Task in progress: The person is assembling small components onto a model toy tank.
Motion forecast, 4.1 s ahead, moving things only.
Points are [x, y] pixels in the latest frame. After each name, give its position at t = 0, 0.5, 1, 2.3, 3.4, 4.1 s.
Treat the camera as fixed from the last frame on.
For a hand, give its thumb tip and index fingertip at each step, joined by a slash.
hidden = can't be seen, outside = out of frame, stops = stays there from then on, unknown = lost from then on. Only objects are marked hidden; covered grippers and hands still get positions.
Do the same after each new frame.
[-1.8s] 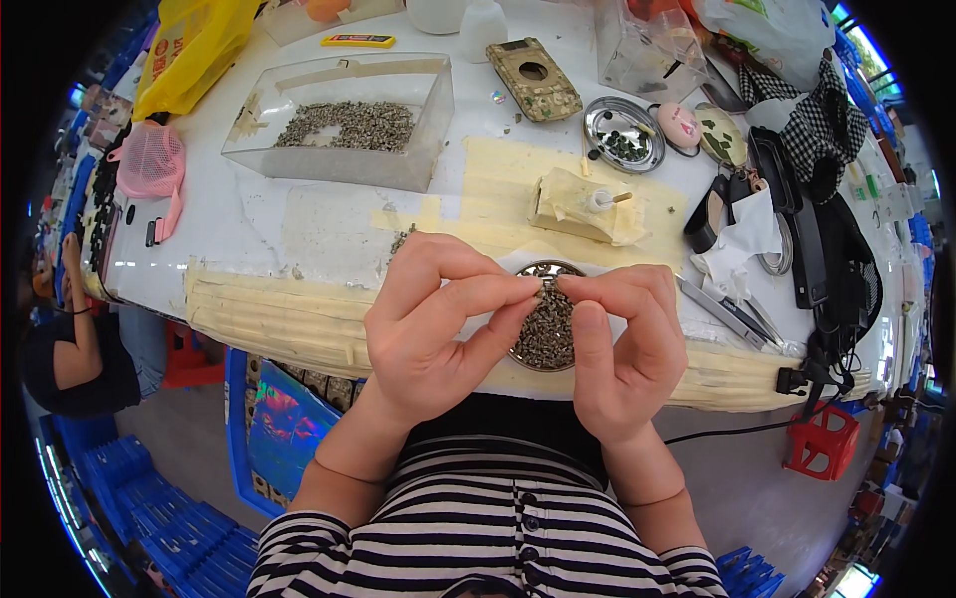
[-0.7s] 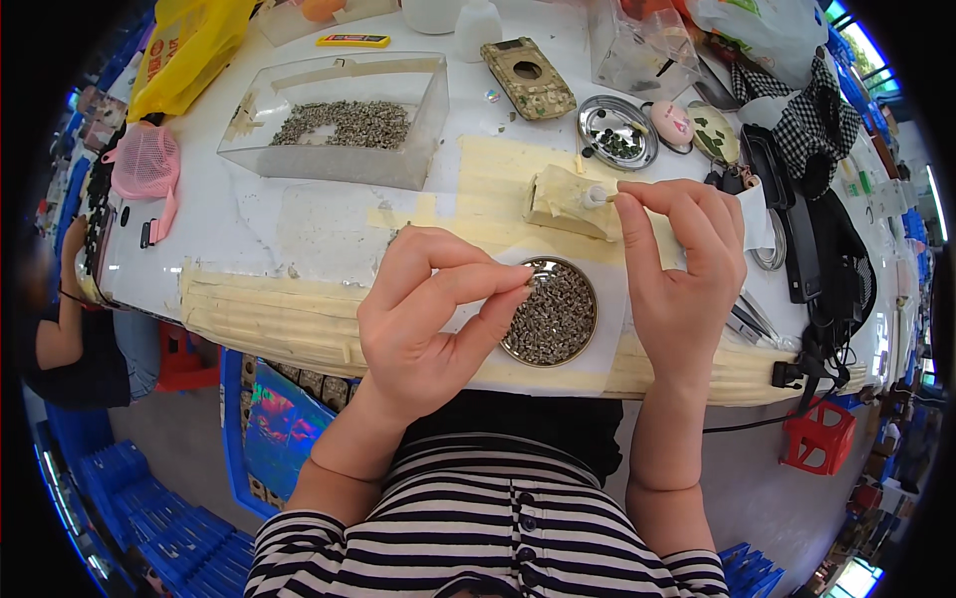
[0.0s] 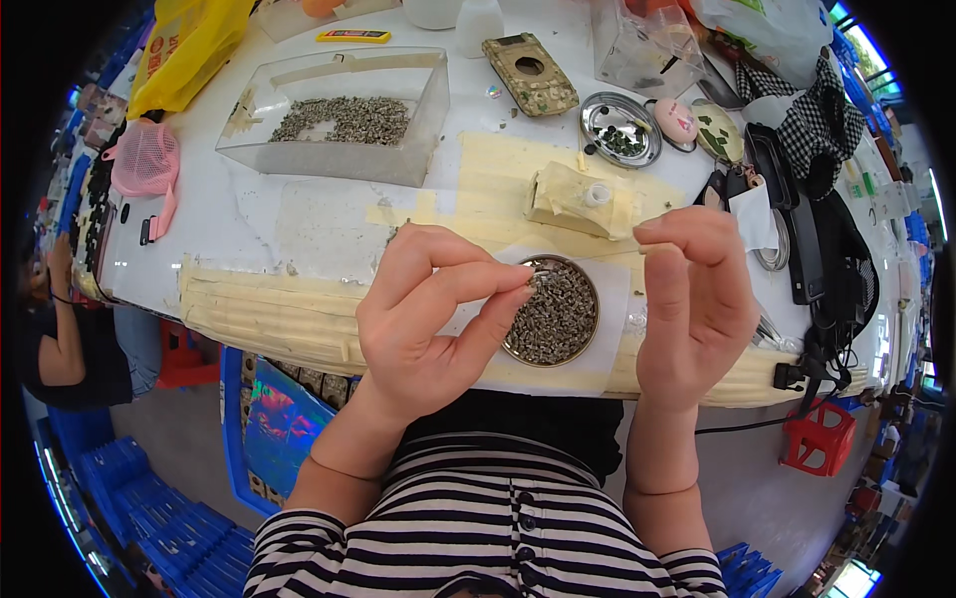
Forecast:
thin wooden glue applicator stick: [639, 250] [600, 257] [595, 256] [618, 197] stops
right hand: [630, 244]/[639, 236] [597, 252]/[606, 251] [595, 250]/[605, 249] [529, 287]/[532, 287] [528, 313]/[531, 281] [530, 312]/[538, 282]

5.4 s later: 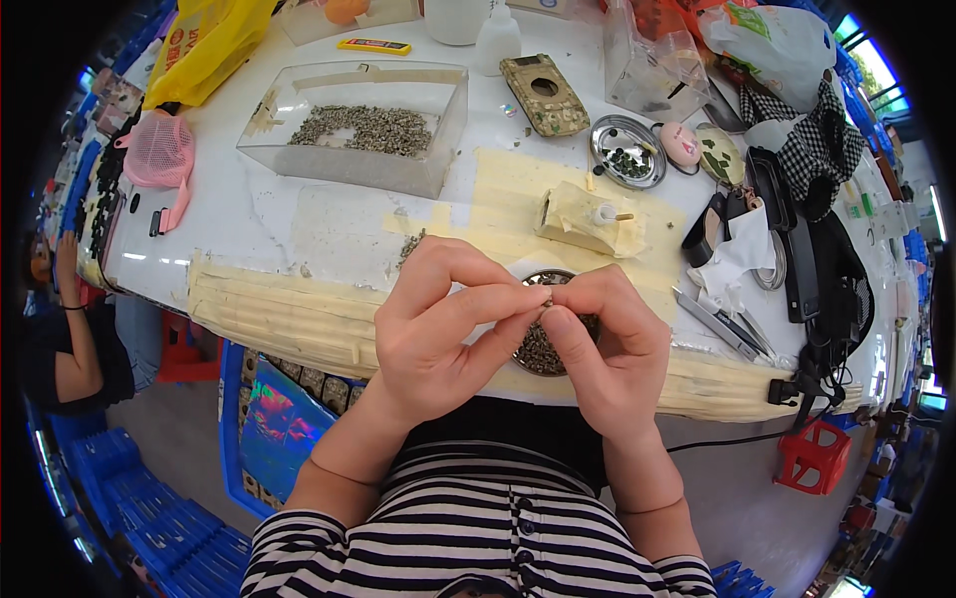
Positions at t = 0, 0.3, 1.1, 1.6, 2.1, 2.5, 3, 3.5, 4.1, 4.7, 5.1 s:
tiny metal tank track link piece: [548, 303] [536, 295] [553, 307] [540, 286] [536, 291] [543, 295] [543, 292] [537, 286] [535, 285] [527, 291] [538, 295]
left hand: [527, 311]/[538, 289] [522, 303]/[533, 282] [530, 315]/[538, 298] [521, 300]/[527, 278] [519, 299]/[530, 278] [520, 304]/[526, 287] [519, 304]/[529, 283] [515, 296]/[522, 280] [516, 296]/[523, 275] [517, 298]/[524, 276] [520, 301]/[528, 281]
right hand: [534, 324]/[543, 300] [537, 326]/[544, 300] [549, 302]/[554, 303] [541, 321]/[543, 286] [537, 326]/[540, 299] [531, 319]/[537, 287] [533, 317]/[542, 283] [536, 320]/[542, 291] [540, 314]/[545, 279] [531, 326]/[533, 298] [529, 319]/[538, 288]

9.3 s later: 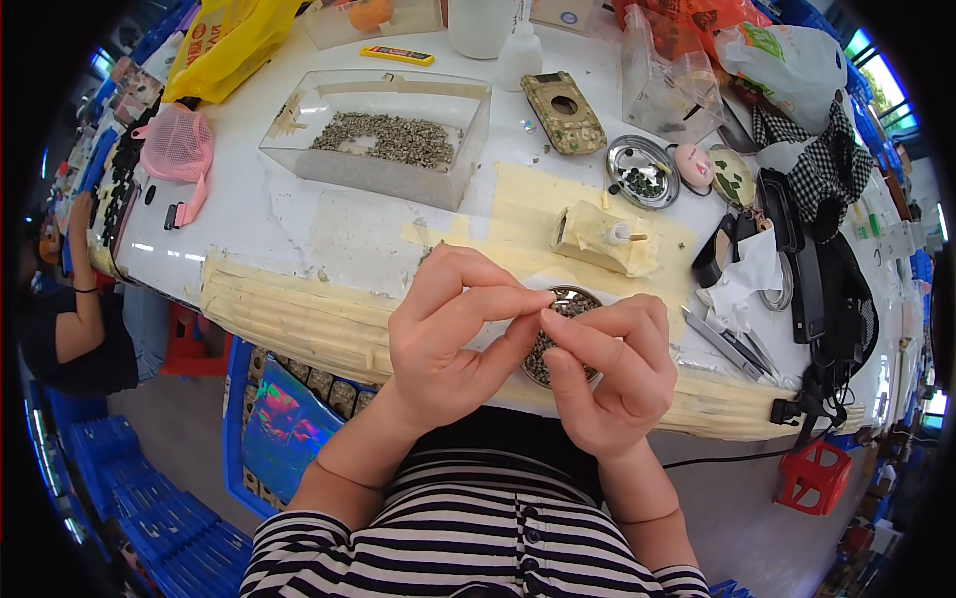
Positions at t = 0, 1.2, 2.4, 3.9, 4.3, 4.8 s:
tiny metal tank track link piece: [545, 308] [547, 302] [552, 310] [563, 321] [545, 308] [556, 310]

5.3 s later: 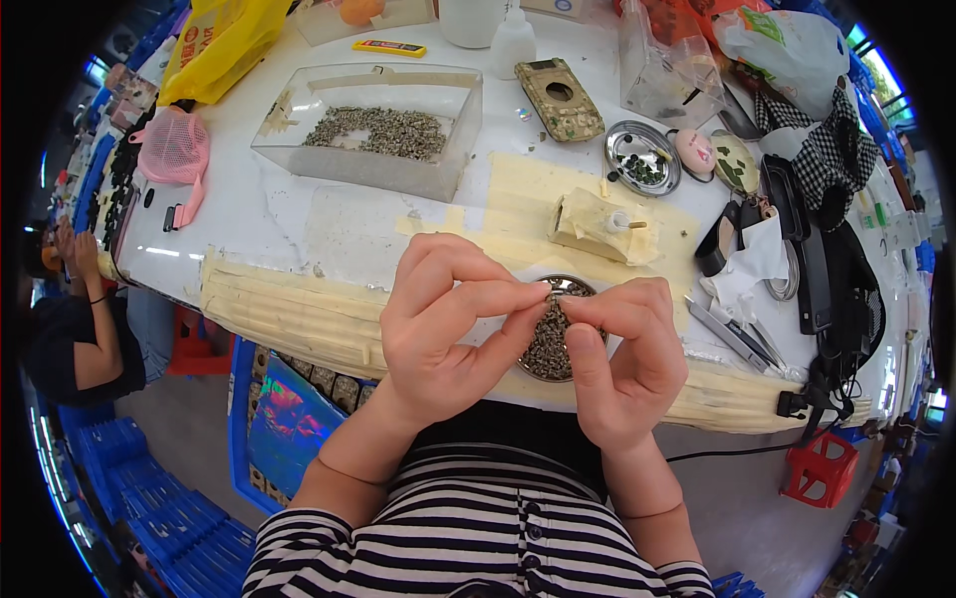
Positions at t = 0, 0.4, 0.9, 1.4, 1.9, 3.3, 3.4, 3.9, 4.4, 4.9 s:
thin wooden glue applicator stick: [636, 224] [636, 224] [636, 224] [636, 224] [636, 224] [616, 282] [617, 282] [650, 218] [641, 222] [641, 222]
right hand: [555, 327]/[566, 304] [548, 314]/[567, 307] [564, 305]/[569, 307] [562, 307]/[569, 308] [658, 254]/[669, 240] [609, 279]/[627, 287] [612, 278]/[628, 286] [664, 214]/[682, 223] [548, 317]/[556, 283] [549, 321]/[554, 282]

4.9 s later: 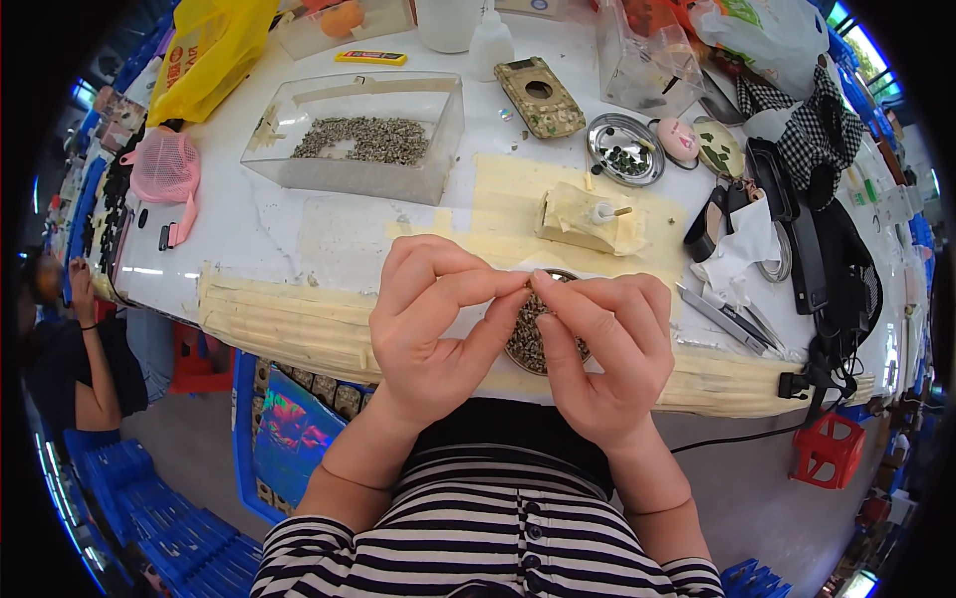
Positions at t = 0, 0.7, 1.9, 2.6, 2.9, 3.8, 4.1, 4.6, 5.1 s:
tiny metal tank track link piece: [530, 284] [536, 287] [532, 292] [552, 306] [544, 294] [539, 294] [550, 304] [543, 296] [538, 295]
left hand: [513, 294]/[516, 278] [517, 296]/[522, 278] [518, 298]/[527, 280] [528, 314]/[545, 294] [522, 303]/[535, 284] [526, 304]/[534, 283] [528, 312]/[541, 291] [527, 307]/[535, 287] [523, 302]/[533, 284]
right hand: [539, 316]/[541, 276] [539, 321]/[542, 284] [531, 346]/[539, 297] [538, 330]/[543, 303] [549, 327]/[551, 296] [547, 333]/[548, 299] [538, 325]/[542, 300] [545, 325]/[549, 288] [544, 331]/[547, 298]

